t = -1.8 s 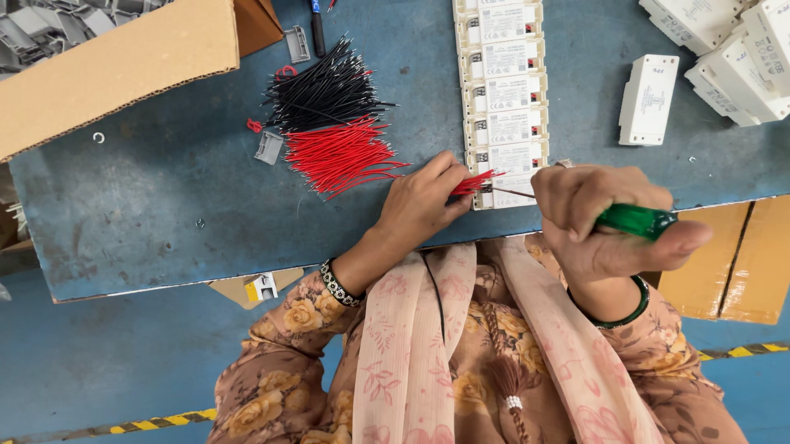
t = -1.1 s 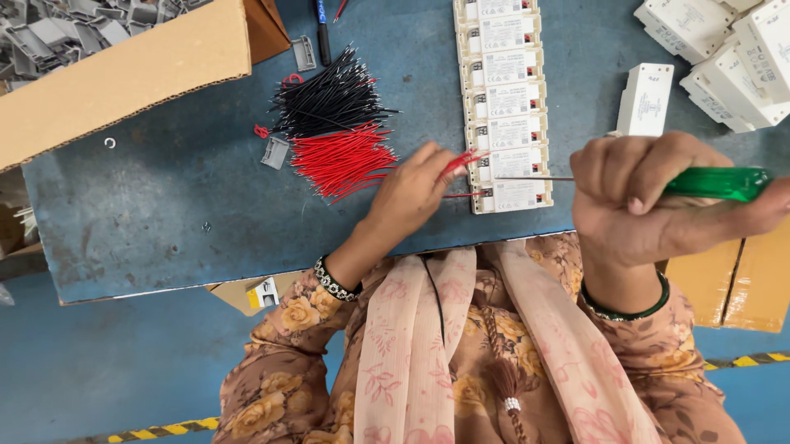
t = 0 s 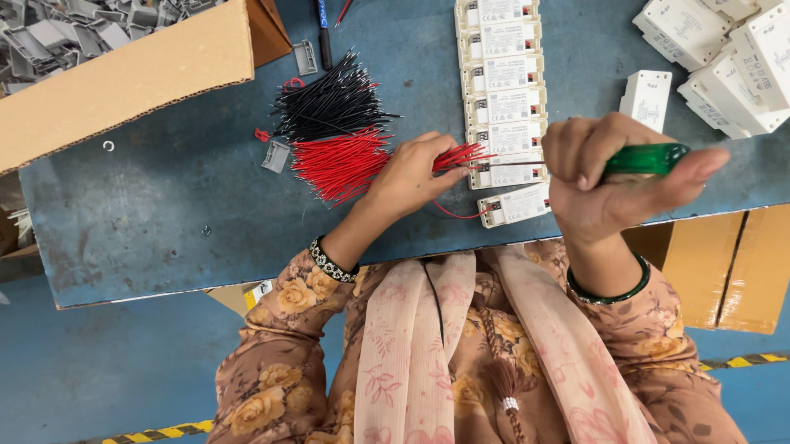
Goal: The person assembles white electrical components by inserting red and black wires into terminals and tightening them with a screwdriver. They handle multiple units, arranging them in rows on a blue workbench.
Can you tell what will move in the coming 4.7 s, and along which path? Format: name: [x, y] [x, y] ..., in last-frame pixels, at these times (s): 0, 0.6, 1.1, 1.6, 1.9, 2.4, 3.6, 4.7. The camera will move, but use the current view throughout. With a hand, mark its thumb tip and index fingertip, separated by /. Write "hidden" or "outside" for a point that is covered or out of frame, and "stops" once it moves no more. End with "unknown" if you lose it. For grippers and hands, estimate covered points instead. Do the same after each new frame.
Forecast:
green-handled screwdriver: [627, 160] [605, 169] [636, 135] [680, 105] [668, 102] [646, 101] [684, 65] [637, 34]
bunch of red wires: [456, 157] [459, 157] [456, 133] [456, 107] [459, 113] [461, 117] [454, 88] [465, 91]
left hand: [464, 173]/[453, 157] [465, 169]/[453, 157] [464, 138]/[454, 137] [466, 130]/[458, 115] [462, 133]/[456, 122] [461, 137]/[456, 127] [456, 96]/[449, 98] [471, 107]/[457, 95]
right hand: [745, 171]/[597, 191] [706, 181]/[578, 197] [746, 147]/[610, 172] outside/[647, 145] [786, 110]/[640, 139] [758, 106]/[616, 138] outside/[649, 112] [748, 18]/[611, 79]

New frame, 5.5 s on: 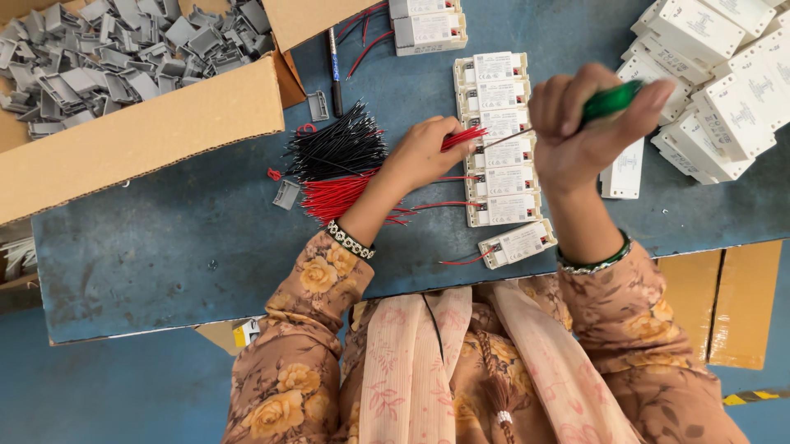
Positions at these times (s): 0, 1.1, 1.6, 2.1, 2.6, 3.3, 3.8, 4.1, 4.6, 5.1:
green-handled screwdriver: [597, 106] [610, 57] [607, 57] [616, 54] [587, 63] [623, 11] [606, 1] [601, 1] [569, 7] outside
bunch of red wires: [460, 137] [451, 111] [451, 113] [453, 112] [454, 113] [446, 76] [448, 88] stops
left hand: [470, 144]/[457, 135] [454, 126]/[446, 118] [457, 124]/[446, 116] [459, 124]/[448, 115] [460, 124]/[449, 114] [449, 80]/[439, 81] [453, 100]/[444, 87] [453, 99]/[443, 87] [456, 96]/[444, 84] [460, 90]/[446, 89]
right hand: [677, 100]/[575, 138] [695, 46]/[590, 93] [695, 46]/[589, 93] [704, 46]/[595, 92] [661, 48]/[569, 96] outside/[607, 48] outside/[579, 40] outside/[577, 41] outside/[556, 45] outside/[560, 34]

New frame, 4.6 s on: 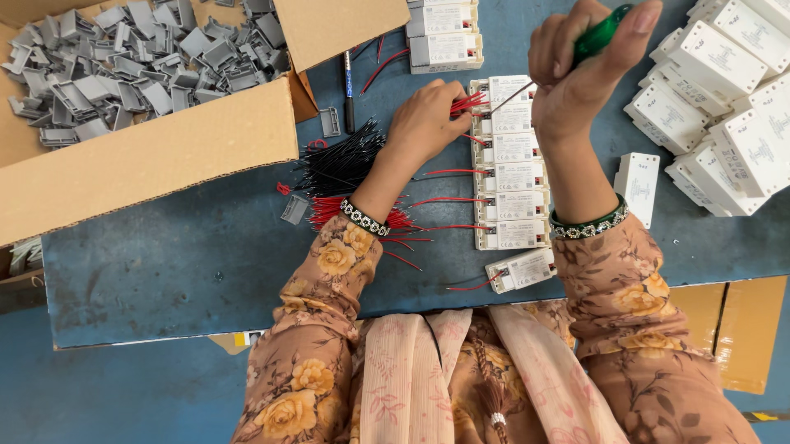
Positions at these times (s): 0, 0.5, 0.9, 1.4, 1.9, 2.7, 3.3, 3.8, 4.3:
green-handled screwdriver: [590, 42] [600, 27] outside outside outside outside outside [696, 271] [697, 305]
bunch of red wires: [464, 105] [464, 105] [461, 75] [463, 73] [465, 77] [473, 78] [434, 60] [377, 205] [350, 222]
left hand: [469, 115]/[457, 102] [473, 109]/[459, 107] [467, 82]/[458, 70] [467, 86]/[459, 70] [470, 89]/[463, 75] [472, 87]/[466, 75] [443, 65]/[433, 63] [384, 205]/[375, 200] [358, 231]/[351, 216]
right hand: [654, 29]/[574, 76] [668, 15]/[579, 64] outside/[600, 16] outside/[591, 14] outside/[577, 14] outside/[553, 31] outside/[776, 89] [780, 269]/[764, 297] outside/[784, 343]

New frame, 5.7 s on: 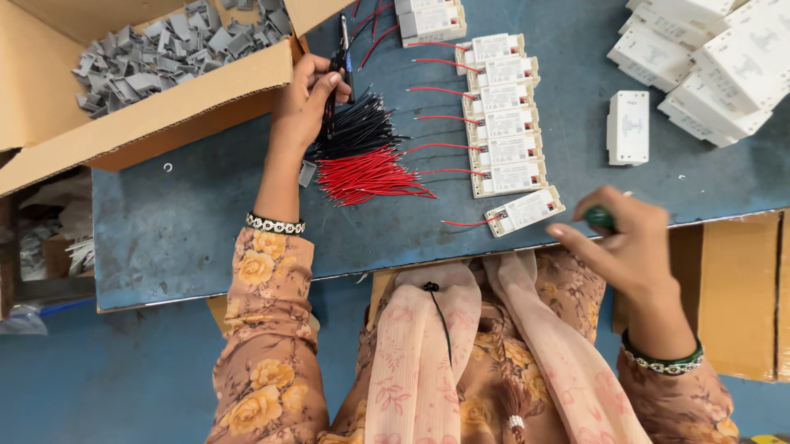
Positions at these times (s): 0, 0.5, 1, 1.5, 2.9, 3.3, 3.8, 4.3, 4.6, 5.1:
green-handled screwdriver: [600, 218] [545, 224] [661, 213] [720, 201] [642, 212] [682, 166] [649, 143] [634, 138] [622, 149] [609, 159]
bunch of black wires: [336, 81] [387, 100] [465, 209] [469, 202] [480, 205] [450, 175] [447, 186] [457, 180] stops
left hand: [335, 74]/[336, 76] [384, 112]/[389, 108] [476, 219]/[468, 210] [474, 211]/[469, 201] [481, 212]/[472, 203] [451, 180]/[448, 174] [454, 190]/[456, 179] [462, 190]/[458, 180] stops
right hand: [559, 231]/[589, 221] [515, 233]/[542, 217] [651, 223]/[629, 227] [777, 224]/[684, 220] [726, 215]/[611, 231] [728, 187]/[657, 185] [716, 148]/[621, 166] [697, 148]/[608, 165] [707, 152]/[599, 177] [701, 157]/[585, 185]

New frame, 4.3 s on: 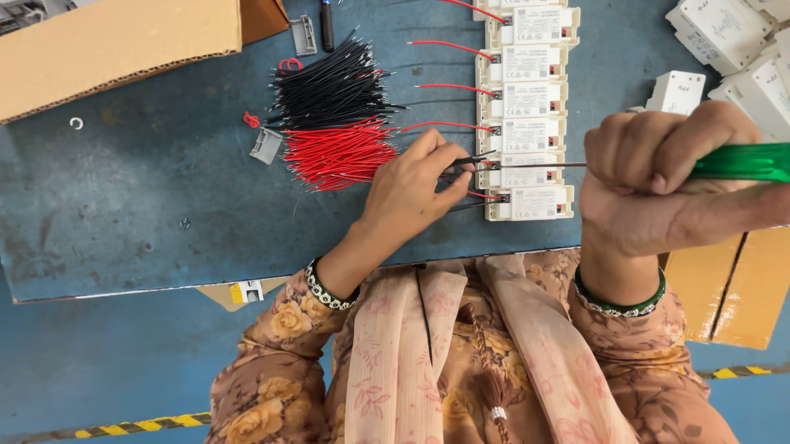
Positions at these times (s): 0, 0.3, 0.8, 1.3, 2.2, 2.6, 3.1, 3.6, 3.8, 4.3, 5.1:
green-handled screwdriver: [718, 163] [698, 175] [676, 185] [701, 161] [705, 114] [684, 124] [680, 136] [677, 138] [677, 144] [748, 59] [719, 39]
bunch of black wires: [463, 164] [462, 166] [466, 168] [452, 157] [469, 125] [471, 130] [469, 132] [469, 132] [472, 130] [486, 76] [471, 90]
left hand: [468, 178]/[464, 164] [467, 176]/[463, 163] [471, 176]/[461, 165] [468, 160]/[456, 153] [474, 137]/[468, 118] [475, 141]/[472, 123] [475, 142]/[474, 125] [475, 142]/[472, 126] [477, 142]/[471, 127] [471, 82]/[469, 80] [471, 104]/[464, 88]
right hand: outside/[666, 185] outside/[652, 199] outside/[632, 207] outside/[661, 190] outside/[673, 143] outside/[645, 153] outside/[639, 163] outside/[630, 163] outside/[636, 163] outside/[693, 102] outside/[693, 66]

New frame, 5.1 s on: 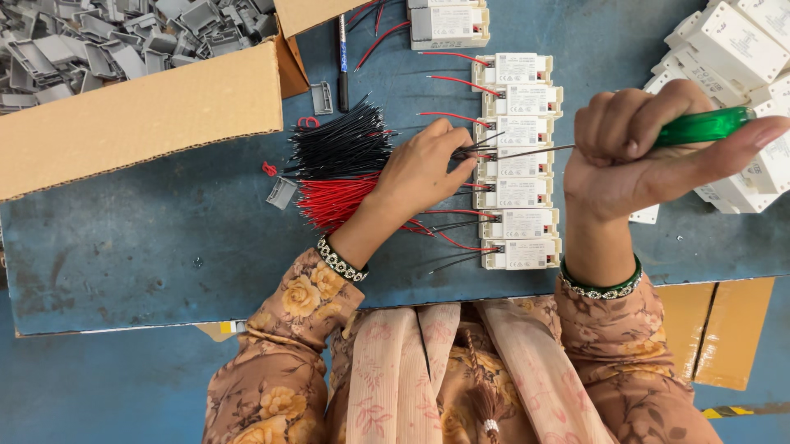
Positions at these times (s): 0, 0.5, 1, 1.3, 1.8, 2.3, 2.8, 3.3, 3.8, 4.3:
green-handled screwdriver: [679, 131] [643, 140] [631, 151] [634, 153] [664, 138] [716, 103] [678, 72] [659, 69] [631, 73] [628, 77]
bunch of black wires: [469, 152] [472, 153] [477, 154] [477, 156] [475, 124] [472, 124] [476, 122] [464, 129] stops
left hand: [469, 163]/[463, 149] [473, 163]/[468, 148] [472, 165]/[468, 150] [474, 162]/[471, 151] [474, 131]/[464, 131] [469, 122]/[469, 118] [466, 127]/[469, 121] [463, 137]/[457, 124] stops
right hand: [778, 153]/[659, 151] [746, 157]/[616, 166] [735, 170]/[605, 177] [738, 169]/[609, 176] [763, 158]/[637, 167] outside/[678, 140] [777, 82]/[652, 103] [747, 75]/[628, 103] [723, 69]/[605, 107] [714, 75]/[602, 111]

